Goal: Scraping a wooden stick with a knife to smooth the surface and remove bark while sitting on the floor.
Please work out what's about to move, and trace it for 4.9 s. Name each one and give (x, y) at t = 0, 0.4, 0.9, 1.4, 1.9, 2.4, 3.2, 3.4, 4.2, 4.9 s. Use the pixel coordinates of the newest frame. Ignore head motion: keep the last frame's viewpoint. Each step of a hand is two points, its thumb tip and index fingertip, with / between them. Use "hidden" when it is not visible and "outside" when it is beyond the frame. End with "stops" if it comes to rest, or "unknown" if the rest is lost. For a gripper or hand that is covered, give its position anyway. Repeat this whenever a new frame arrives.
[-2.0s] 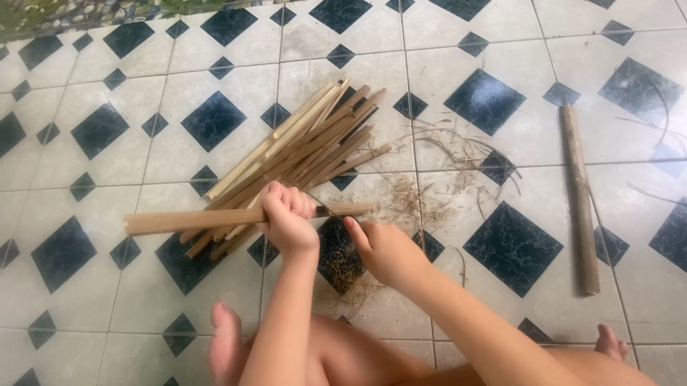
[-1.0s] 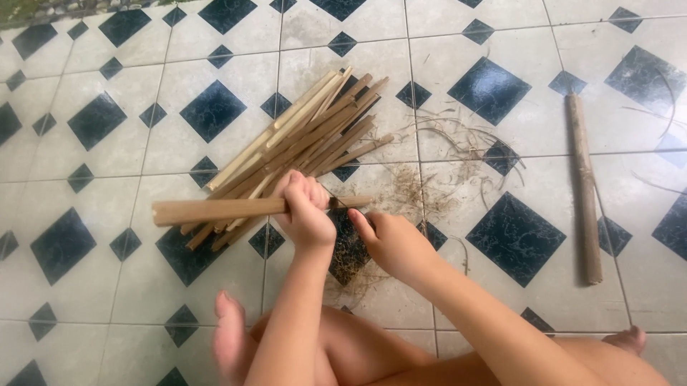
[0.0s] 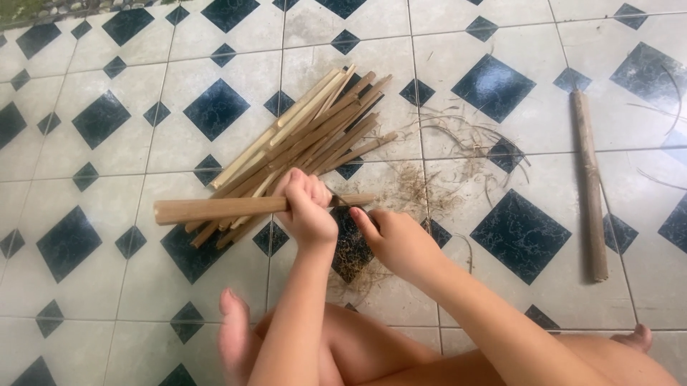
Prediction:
black-handled knife: (342, 202) (344, 202) (347, 204) (350, 202) (350, 202) (352, 204) stops

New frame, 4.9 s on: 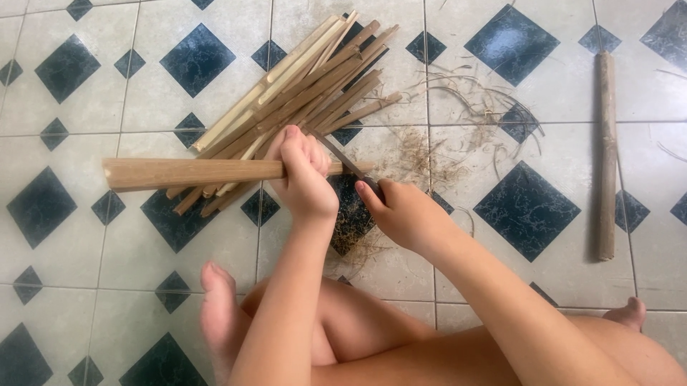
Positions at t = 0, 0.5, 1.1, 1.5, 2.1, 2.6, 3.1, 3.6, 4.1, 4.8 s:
flat brown wooden stick: (244, 169) (244, 170) (244, 170) (243, 170) (238, 170) (240, 169) (263, 178) (270, 178) (267, 175) (256, 173)
black-handled knife: (359, 174) (358, 174) (358, 174) (359, 173) (360, 174) (362, 175) (365, 178) (374, 170) stops
left hand: (291, 125)/(303, 168) (290, 127)/(302, 169) (291, 127)/(303, 168) (292, 126)/(304, 168) (294, 127)/(304, 167) (302, 127)/(312, 167) (332, 131)/(338, 170) (343, 139)/(335, 184) (340, 140)/(329, 184) (328, 137)/(323, 182)
right hand: (362, 184)/(380, 216) (362, 186)/(380, 217) (362, 185)/(381, 216) (362, 187)/(382, 216) (364, 187)/(383, 215) (366, 187)/(383, 213) (366, 196)/(376, 210) (380, 196)/(388, 212) (379, 201)/(392, 218) (382, 201)/(393, 213)

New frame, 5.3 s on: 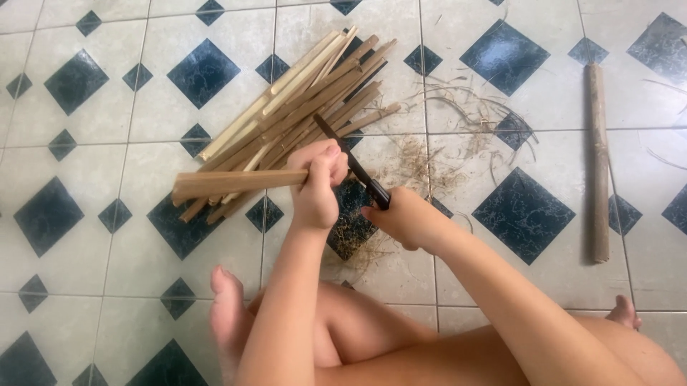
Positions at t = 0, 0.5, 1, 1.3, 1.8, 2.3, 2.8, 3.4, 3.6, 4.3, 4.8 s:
flat brown wooden stick: (266, 179) (265, 176) (268, 182) (265, 180) (251, 174) (247, 178) (246, 176) (243, 175) stops
left hand: (334, 143)/(327, 186) (333, 142)/(326, 185) (337, 144)/(328, 188) (332, 146)/(327, 186) (308, 138)/(308, 177) (290, 138)/(297, 177) (285, 134)/(297, 173) (285, 133)/(296, 173) (287, 134)/(297, 173) (292, 133)/(300, 172) (293, 132)/(302, 171)

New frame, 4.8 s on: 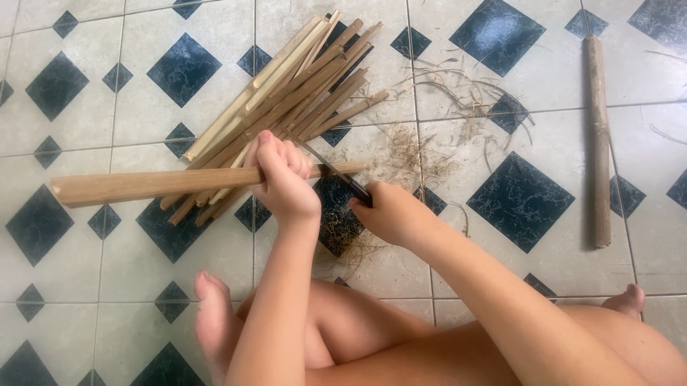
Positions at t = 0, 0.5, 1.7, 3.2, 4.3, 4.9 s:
flat brown wooden stick: (213, 179) (207, 180) (215, 176) (234, 175) stops

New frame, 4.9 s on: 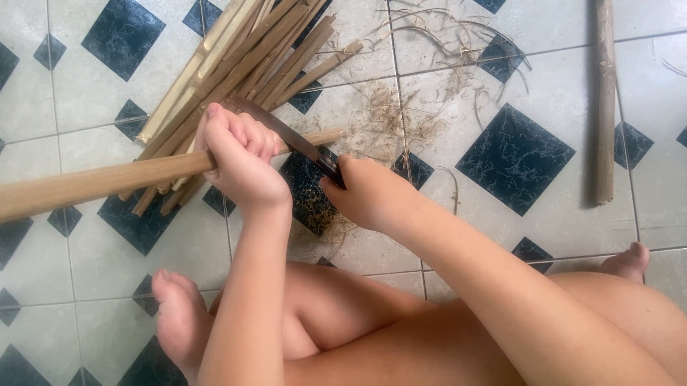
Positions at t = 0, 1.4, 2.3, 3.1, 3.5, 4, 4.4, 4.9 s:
flat brown wooden stick: (172, 167) (190, 165) (194, 163) (175, 174) (160, 190) (175, 191) (164, 181) (164, 179)
black-handled knife: (318, 158) (319, 158) (322, 157) (320, 148) (333, 142) (327, 146) (336, 142) (320, 150)
left hand: (211, 105)/(236, 148) (213, 101)/(240, 147) (216, 99)/(242, 146) (236, 103)/(249, 154) (271, 117)/(267, 168) (276, 120)/(275, 172) (260, 118)/(261, 167) (250, 117)/(252, 165)
right hand: (328, 182)/(343, 185) (331, 180)/(346, 181) (332, 180)/(345, 182) (336, 173)/(341, 180) (348, 169)/(352, 189) (339, 170)/(351, 188) (353, 171)/(360, 190) (339, 177)/(353, 195)

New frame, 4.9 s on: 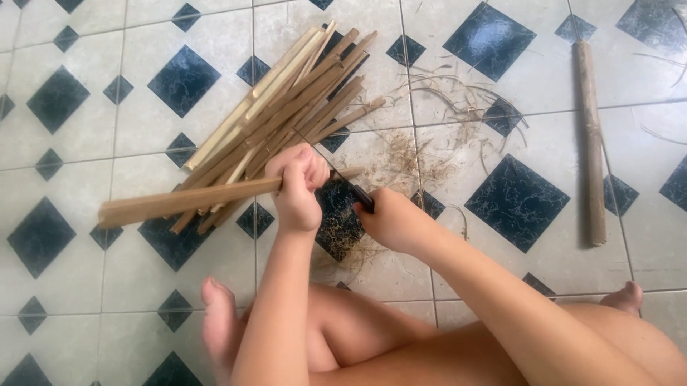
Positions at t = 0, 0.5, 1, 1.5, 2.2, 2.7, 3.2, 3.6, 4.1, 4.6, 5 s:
flat brown wooden stick: (234, 191) (233, 190) (244, 186) (272, 171) (278, 157) (280, 154) (278, 152) (280, 155) (287, 161) (299, 160) (287, 161)
black-handled knife: (348, 184) (359, 180) (361, 180) (357, 175) (371, 163) (375, 154) (380, 145) (372, 150) (362, 168) (374, 164) (377, 161)
left hand: (307, 149)/(302, 187) (312, 149)/(306, 187) (309, 145)/(308, 182) (307, 143)/(315, 168) (293, 131)/(309, 163) (293, 129)/(311, 163) (293, 128)/(308, 162) (292, 132)/(312, 161) (316, 133)/(329, 166) (350, 129)/(337, 175) (333, 122)/(332, 169)
right hand: (362, 208)/(372, 225) (372, 206)/(378, 225) (368, 201)/(382, 217) (365, 199)/(375, 219) (374, 186)/(392, 208) (384, 153)/(389, 182) (383, 145)/(390, 177) (384, 156)/(396, 191) (371, 178)/(392, 215) (383, 167)/(394, 211) (387, 169)/(401, 206)

